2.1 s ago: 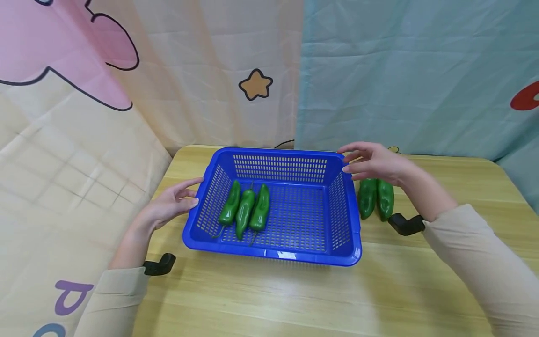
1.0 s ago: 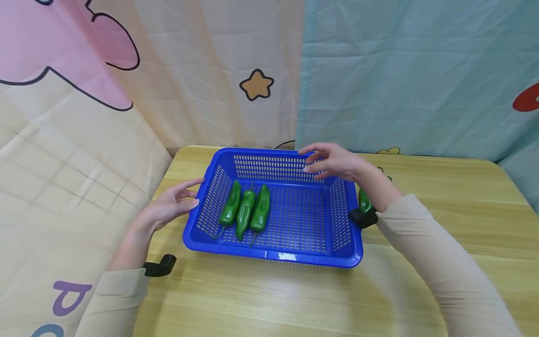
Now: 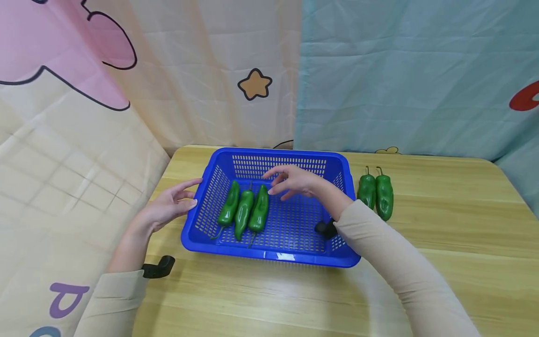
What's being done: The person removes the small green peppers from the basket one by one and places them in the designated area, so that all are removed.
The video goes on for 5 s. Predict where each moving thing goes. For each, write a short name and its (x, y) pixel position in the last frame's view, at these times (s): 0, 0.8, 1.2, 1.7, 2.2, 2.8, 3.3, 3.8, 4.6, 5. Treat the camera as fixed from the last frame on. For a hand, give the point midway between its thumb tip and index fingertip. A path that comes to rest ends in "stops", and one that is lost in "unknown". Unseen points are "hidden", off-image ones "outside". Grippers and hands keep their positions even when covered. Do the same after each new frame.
small green pepper: (259, 211) (259, 211) (259, 211) (260, 211) (259, 212) (260, 212) (261, 210) (261, 208) (260, 200) (260, 195)
right hand: (265, 185) (256, 196) (257, 201) (257, 204) (253, 203) (255, 202) (255, 202) (255, 201) (254, 192) (255, 185)

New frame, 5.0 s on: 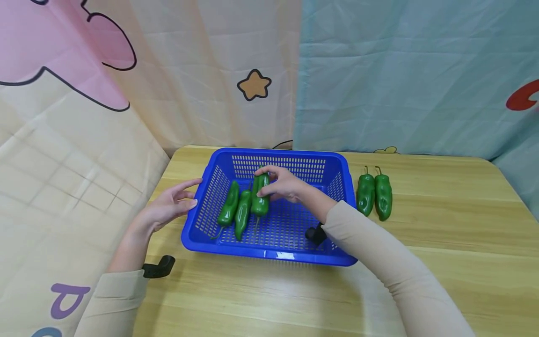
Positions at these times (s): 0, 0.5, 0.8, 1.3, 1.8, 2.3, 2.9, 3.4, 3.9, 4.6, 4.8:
small green pepper: (260, 195) (262, 192) (265, 189) (272, 186) (280, 186) (286, 184) (303, 182) (317, 184) (332, 186) (348, 189) (351, 191)
right hand: (255, 185) (257, 182) (260, 180) (267, 177) (275, 176) (282, 175) (300, 173) (315, 174) (329, 177) (345, 180) (348, 181)

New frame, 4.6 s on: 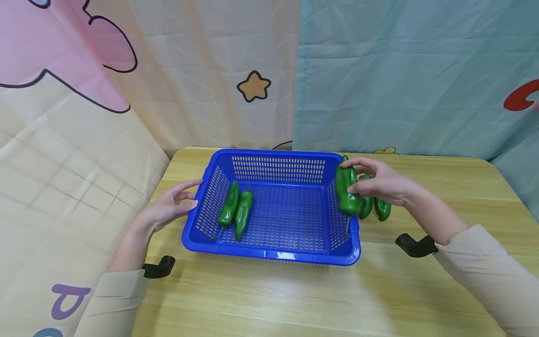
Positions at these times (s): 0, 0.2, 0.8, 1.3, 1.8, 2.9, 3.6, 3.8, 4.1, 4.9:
small green pepper: (347, 189) (350, 191) (360, 193) (370, 195) (381, 196) (400, 198) (404, 201) (403, 200) stops
right hand: (344, 180) (347, 182) (358, 184) (367, 186) (378, 187) (398, 189) (402, 193) (399, 192) (398, 190) (399, 187)

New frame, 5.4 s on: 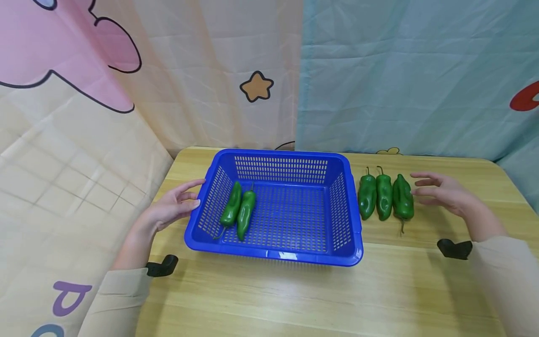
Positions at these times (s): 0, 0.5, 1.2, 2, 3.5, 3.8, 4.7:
right hand: (412, 183) (410, 179) (383, 178) (351, 174) (286, 180) (276, 185) (251, 202)

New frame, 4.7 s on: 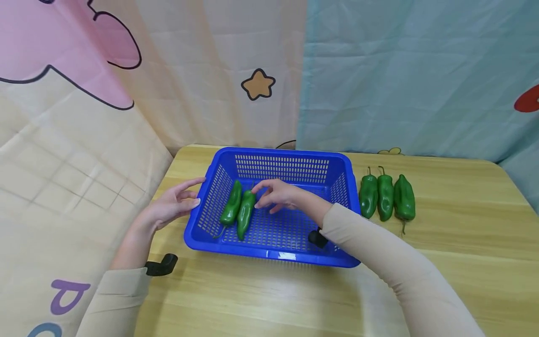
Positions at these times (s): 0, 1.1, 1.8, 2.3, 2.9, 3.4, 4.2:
small green pepper: (245, 213) (244, 213) (244, 212) (247, 212) (250, 208) (252, 201) (259, 193)
right hand: (252, 201) (239, 203) (238, 204) (242, 204) (245, 199) (248, 190) (257, 180)

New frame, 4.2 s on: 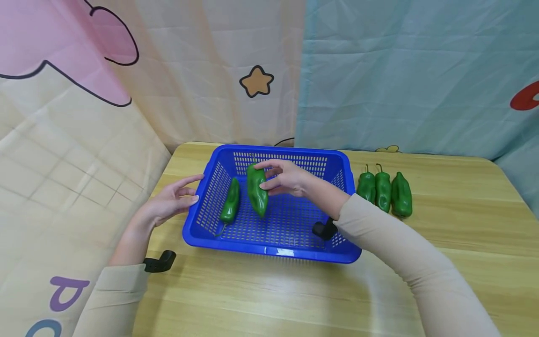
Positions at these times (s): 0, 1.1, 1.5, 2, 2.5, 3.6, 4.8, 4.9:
small green pepper: (257, 190) (280, 185) (289, 182) (301, 181) (315, 181) (347, 185) (369, 190) (373, 190)
right hand: (255, 178) (279, 173) (289, 169) (302, 167) (317, 167) (350, 172) (373, 178) (377, 178)

